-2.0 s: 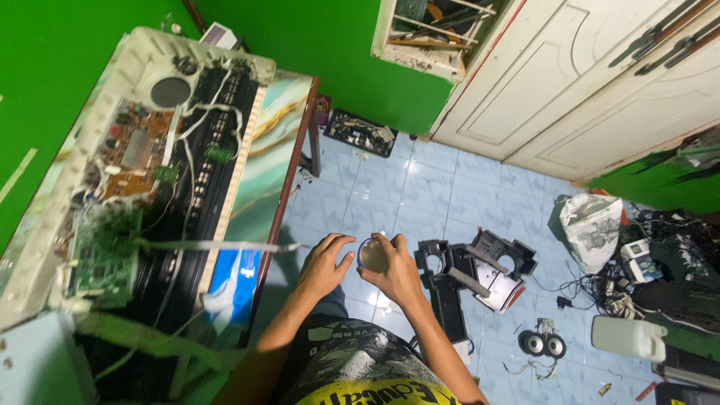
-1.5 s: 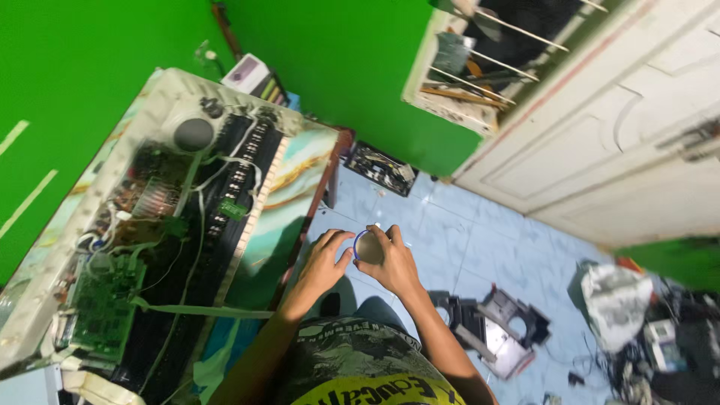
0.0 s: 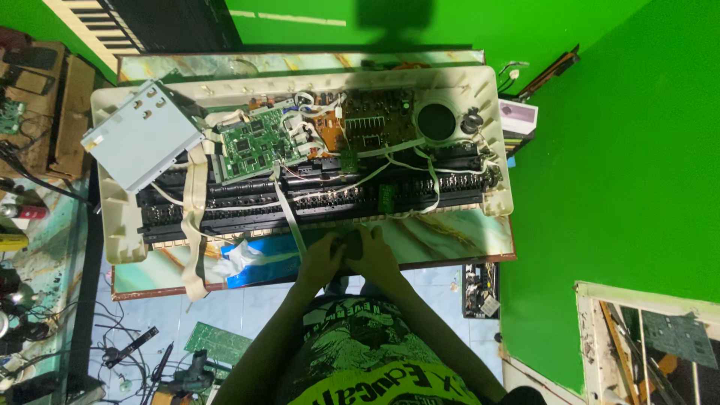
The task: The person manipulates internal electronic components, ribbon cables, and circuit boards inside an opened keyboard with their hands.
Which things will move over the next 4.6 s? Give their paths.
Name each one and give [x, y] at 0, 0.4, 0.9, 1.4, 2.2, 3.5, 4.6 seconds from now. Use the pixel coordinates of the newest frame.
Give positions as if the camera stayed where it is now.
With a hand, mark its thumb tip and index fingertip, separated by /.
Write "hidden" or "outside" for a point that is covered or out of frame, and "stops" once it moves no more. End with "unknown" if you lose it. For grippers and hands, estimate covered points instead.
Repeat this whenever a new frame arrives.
blue-rimmed mug: [351, 244] [354, 246] [346, 262] stops
long black keybed assembly: [317, 202] [317, 202] [313, 210] [307, 219] [305, 220] [306, 227] [317, 216]
left hand: [344, 246]/[338, 237] [342, 243]/[339, 234] [345, 232]/[344, 224] [339, 230]/[338, 220] [341, 233]/[339, 223] [351, 249]/[343, 238] [338, 245]/[336, 237]
right hand: [345, 259]/[356, 226] [349, 265]/[357, 227] [374, 233]/[371, 219] [374, 232]/[377, 216] [370, 241]/[377, 217] [369, 251]/[375, 226] [340, 274]/[343, 233]

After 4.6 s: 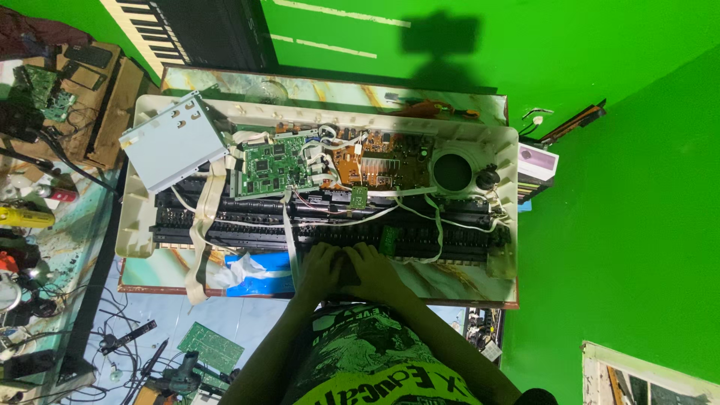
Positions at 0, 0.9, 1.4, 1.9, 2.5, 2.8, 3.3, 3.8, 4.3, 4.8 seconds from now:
left hand: [341, 259]/[339, 251] [346, 263]/[345, 257] [346, 266]/[344, 258] [345, 265]/[344, 257] [344, 267]/[343, 259] [340, 262]/[338, 254] [342, 210]/[340, 206] [368, 132]/[370, 118] [386, 60]/[385, 52] [385, 54]/[382, 49]
right hand: [341, 289]/[347, 248] [344, 289]/[351, 251] [353, 298]/[350, 254] [348, 295]/[351, 254] [346, 295]/[350, 257] [340, 293]/[346, 250] [340, 240]/[349, 214] [396, 151]/[403, 129] [411, 70]/[410, 51] [394, 62]/[389, 52]

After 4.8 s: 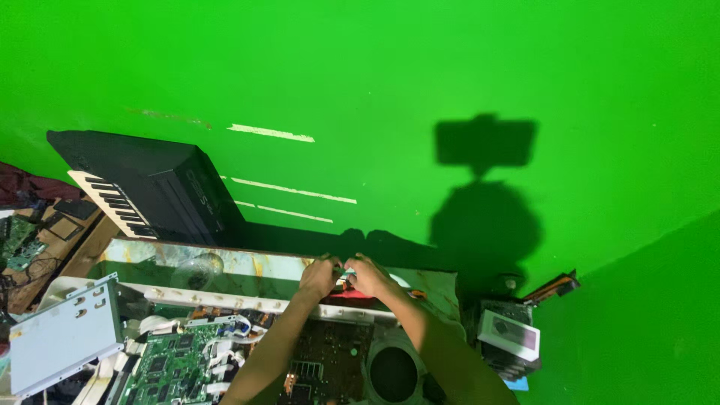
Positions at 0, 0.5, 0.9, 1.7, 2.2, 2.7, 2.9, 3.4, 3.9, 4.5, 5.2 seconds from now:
slim teal-handled tool: [344, 273] [346, 281] [345, 281] [332, 291] [346, 371] outside outside outside outside outside outside
small green circuit board with ribbon cable: outside outside outside outside outside outside outside outside outside [361, 381] [368, 376]
left hand: [339, 272]/[338, 265] [336, 276]/[338, 274] [333, 282]/[337, 277] [316, 299]/[323, 280] [330, 365]/[335, 353] outside/[358, 397] outside outside outside outside/[438, 400] outside/[423, 389]
right hand: [350, 278]/[347, 267] [353, 279]/[350, 276] [347, 285]/[349, 280] [345, 305]/[343, 293] [358, 387]/[358, 380] outside outside outside outside outside outside

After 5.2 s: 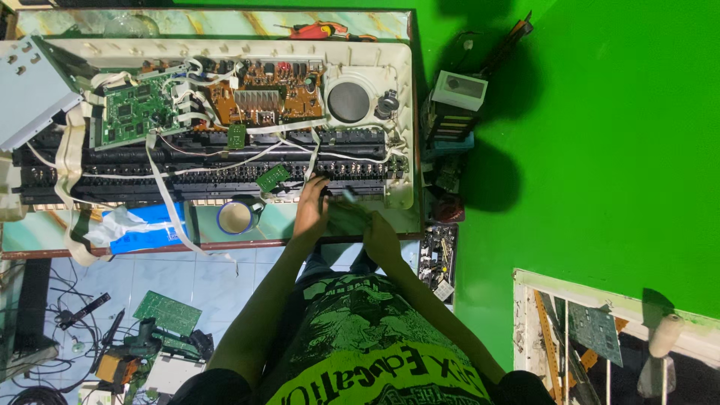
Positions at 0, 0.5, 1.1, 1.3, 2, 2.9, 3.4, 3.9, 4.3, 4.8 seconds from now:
left hand: [325, 197]/[327, 180] [331, 208]/[334, 186] [328, 203]/[332, 183] [328, 204]/[332, 184] [336, 197]/[339, 185] stops
right hand: [368, 228]/[370, 218] [368, 229]/[368, 224] [359, 236]/[366, 219] [365, 235]/[367, 222] [354, 218]/[349, 213] [335, 221]/[330, 218] [330, 230]/[326, 225] [336, 227]/[331, 220] [342, 224]/[344, 217] [345, 225]/[347, 222]

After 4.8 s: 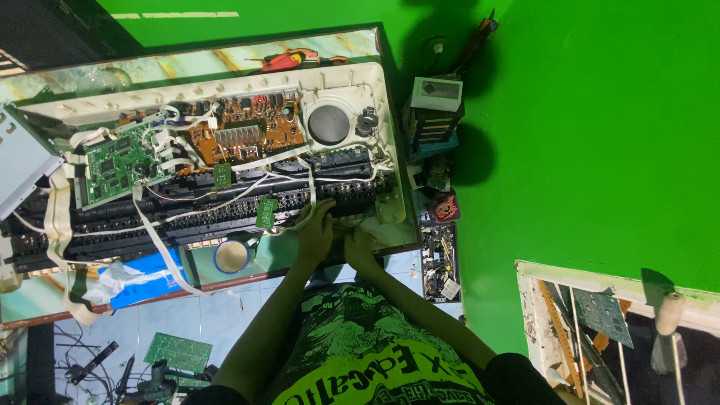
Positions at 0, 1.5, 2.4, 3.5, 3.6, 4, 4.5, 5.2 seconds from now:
slim teal-handled tool: hidden [341, 276] [339, 251] [327, 228] [339, 222] [348, 206] [338, 207] [336, 206]
left hand: [329, 215]/[333, 203] [328, 219]/[335, 210] [334, 242]/[344, 223] [329, 227]/[331, 210] [330, 226]/[331, 210] [332, 231]/[334, 210] [335, 232]/[336, 212] [350, 224]/[343, 213]
right hand: [345, 239]/[346, 236] [338, 251]/[331, 252] [340, 247]/[330, 239] [321, 240]/[322, 236] [330, 231]/[331, 228] [344, 215]/[342, 210] [338, 215]/[337, 211] [333, 211]/[335, 209]

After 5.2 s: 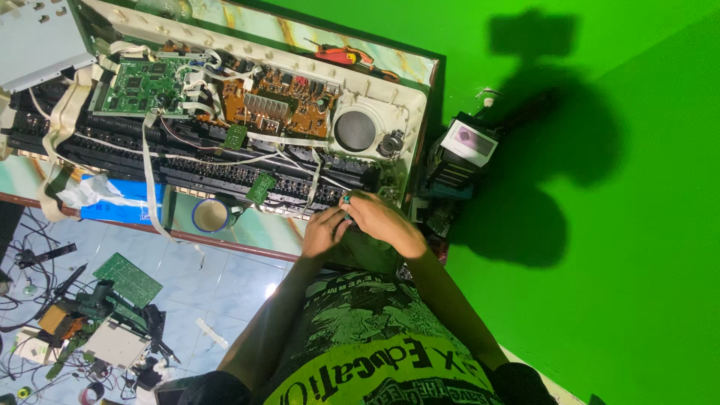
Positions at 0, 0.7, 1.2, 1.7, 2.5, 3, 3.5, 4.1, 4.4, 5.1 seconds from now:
slim teal-handled tool: [347, 201] [356, 201] [352, 209] [351, 207] [349, 208] [323, 205] [320, 201] [319, 211] [339, 202] [364, 196]
small green circuit board with ribbon cable: [261, 187] [261, 187] [261, 187] [261, 187] [261, 187] [266, 186] [278, 187] [279, 191] [274, 191] [273, 184]
long black keybed assembly: [191, 162] [191, 162] [191, 162] [191, 162] [191, 162] [194, 159] [204, 163] [206, 166] [202, 168] [201, 162]
left hand: [349, 223]/[346, 209] [351, 222]/[346, 211] [350, 227]/[347, 211] [339, 219]/[344, 207] [328, 219]/[331, 197] [309, 210]/[310, 195] [305, 209]/[309, 197] [302, 211]/[308, 197] [316, 211]/[321, 201] [309, 211]/[314, 196]
right hand: [343, 206]/[344, 204] [351, 207]/[353, 205] [349, 221]/[355, 226] [346, 214]/[345, 213] [343, 214]/[344, 214] [320, 212]/[326, 213] [317, 211]/[316, 209] [310, 214]/[308, 212] [346, 219]/[344, 216] [356, 212]/[362, 209]

